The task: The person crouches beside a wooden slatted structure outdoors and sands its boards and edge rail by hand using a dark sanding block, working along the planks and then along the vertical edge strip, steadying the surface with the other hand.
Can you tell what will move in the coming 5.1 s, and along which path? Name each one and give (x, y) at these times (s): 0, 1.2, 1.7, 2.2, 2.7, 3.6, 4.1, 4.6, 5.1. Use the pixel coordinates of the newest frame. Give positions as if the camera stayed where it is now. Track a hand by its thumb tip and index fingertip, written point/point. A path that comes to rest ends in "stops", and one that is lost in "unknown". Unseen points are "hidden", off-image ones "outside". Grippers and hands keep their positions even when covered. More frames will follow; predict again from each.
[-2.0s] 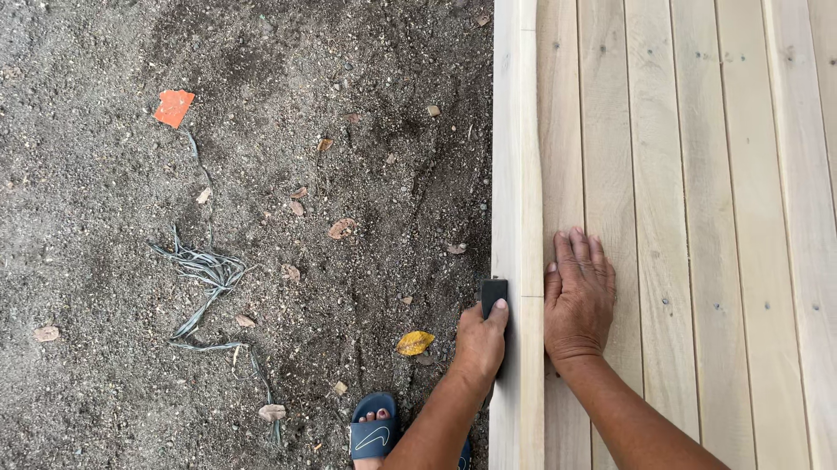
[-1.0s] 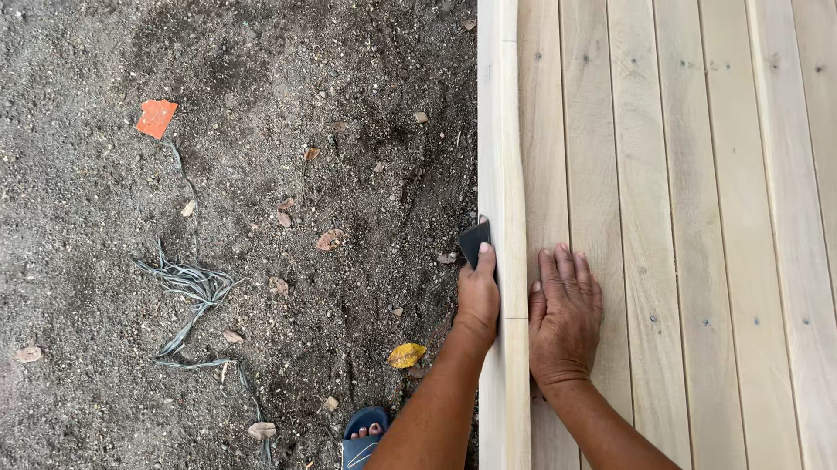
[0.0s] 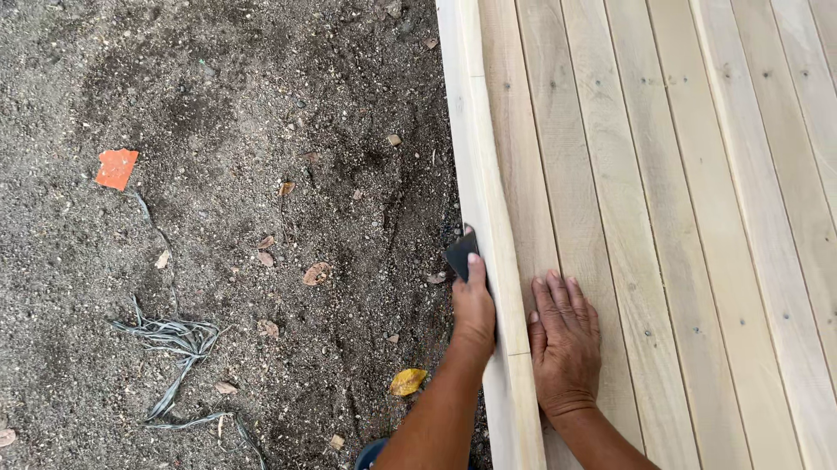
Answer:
dark sandpaper sheet: (462, 256) (493, 322) (497, 409) (497, 459) outside (488, 351) (494, 432) outside (515, 359)
left hand: (471, 247)/(486, 258) (543, 359)/(536, 302) (543, 433)/(535, 368) outside/(534, 418) outside/(530, 432) (529, 372)/(524, 318) (532, 462)/(526, 404) outside/(542, 442) (537, 396)/(499, 340)
right hand: (536, 312)/(539, 279) (565, 319)/(565, 274) (588, 395)/(587, 352) (588, 424)/(576, 383) (588, 440)/(577, 397) (593, 439)/(582, 395) (594, 436)/(582, 394) (588, 436)/(585, 398) (585, 436)/(594, 391)

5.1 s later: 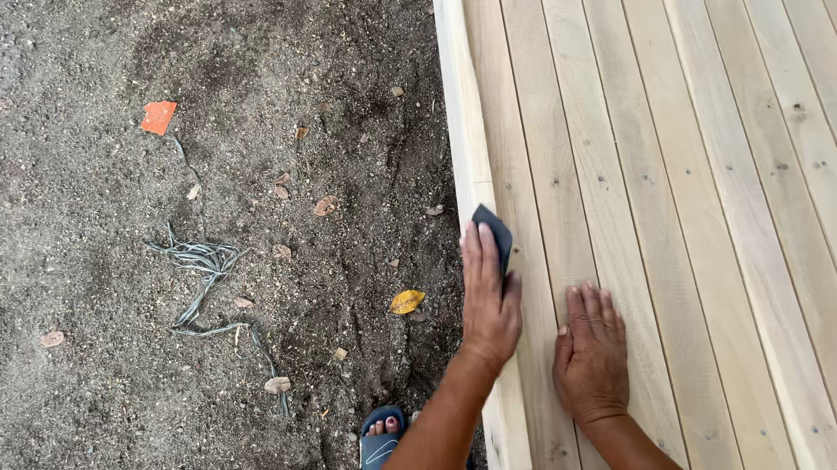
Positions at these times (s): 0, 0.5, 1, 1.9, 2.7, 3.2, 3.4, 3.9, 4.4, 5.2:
dark sandpaper sheet: (494, 239) (465, 243) (454, 226) (458, 233) (465, 348) (471, 380) (464, 332) (471, 369) (478, 354) (499, 426)
left hand: (515, 273)/(480, 221) (473, 239)/(485, 240) (463, 216)/(496, 233) (466, 226)/(489, 237) (472, 313)/(500, 331) (474, 350)/(499, 365) (471, 312)/(502, 330) (479, 363)/(512, 380) (488, 355)/(515, 362) (510, 417)/(504, 392)
right hand: (566, 326)/(575, 287) (523, 253)/(553, 221) (528, 262)/(557, 230) (528, 274)/(558, 241) (526, 273)/(555, 239) (526, 258)/(554, 226) (524, 251)/(549, 215) (529, 330)/(548, 290) (547, 359)/(563, 320) (547, 345)/(562, 307)

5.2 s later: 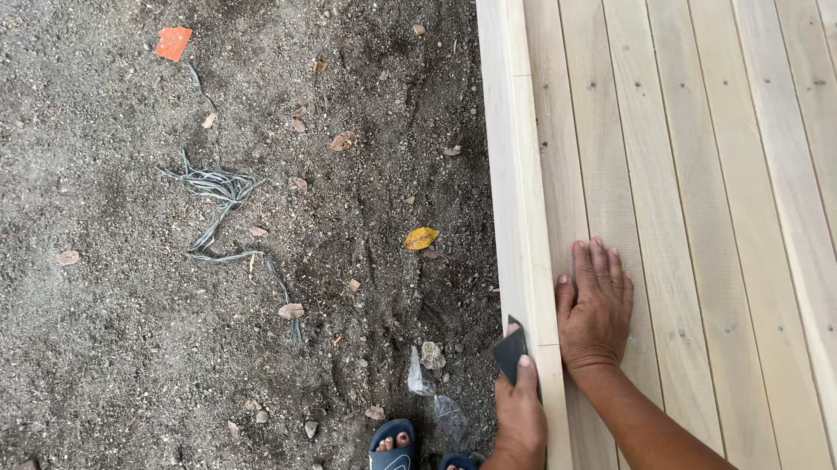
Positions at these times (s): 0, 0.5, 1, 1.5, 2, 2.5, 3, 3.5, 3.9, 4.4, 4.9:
dark sandpaper sheet: (510, 352) (507, 340) (497, 319) (492, 317) (489, 292) (489, 280) (493, 321) (495, 316) (502, 331) (501, 330) (498, 325)
left hand: (523, 341)/(515, 324) (520, 335)/(523, 321) (508, 318)/(511, 328) (505, 316)/(501, 321) (506, 297)/(513, 304) (498, 272)/(513, 282) (503, 319)/(508, 327) (505, 320)/(510, 323) (513, 328)/(520, 327) (513, 332)/(510, 321) (510, 332)/(511, 323)

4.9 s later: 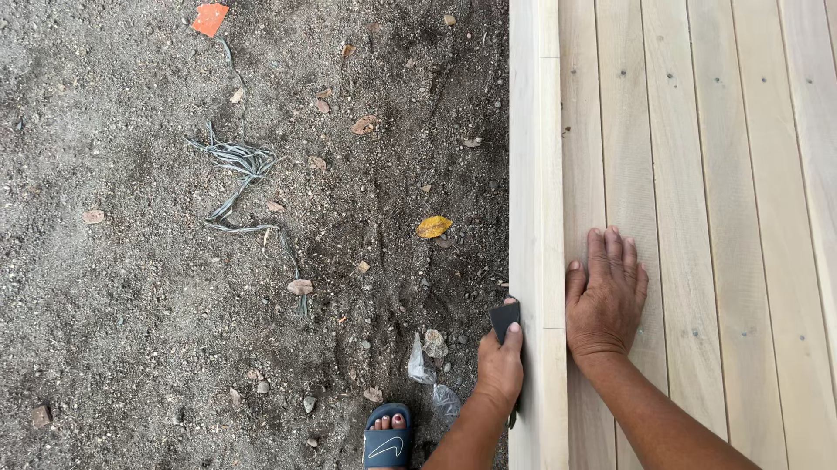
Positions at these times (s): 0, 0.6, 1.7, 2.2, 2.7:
dark sandpaper sheet: (505, 320) (508, 315) (518, 352) (520, 364) (521, 367)
left hand: (517, 327)/(519, 320) (519, 324)/(519, 314) (532, 345)/(526, 319) (533, 357)/(529, 333) (533, 364)/(527, 335)

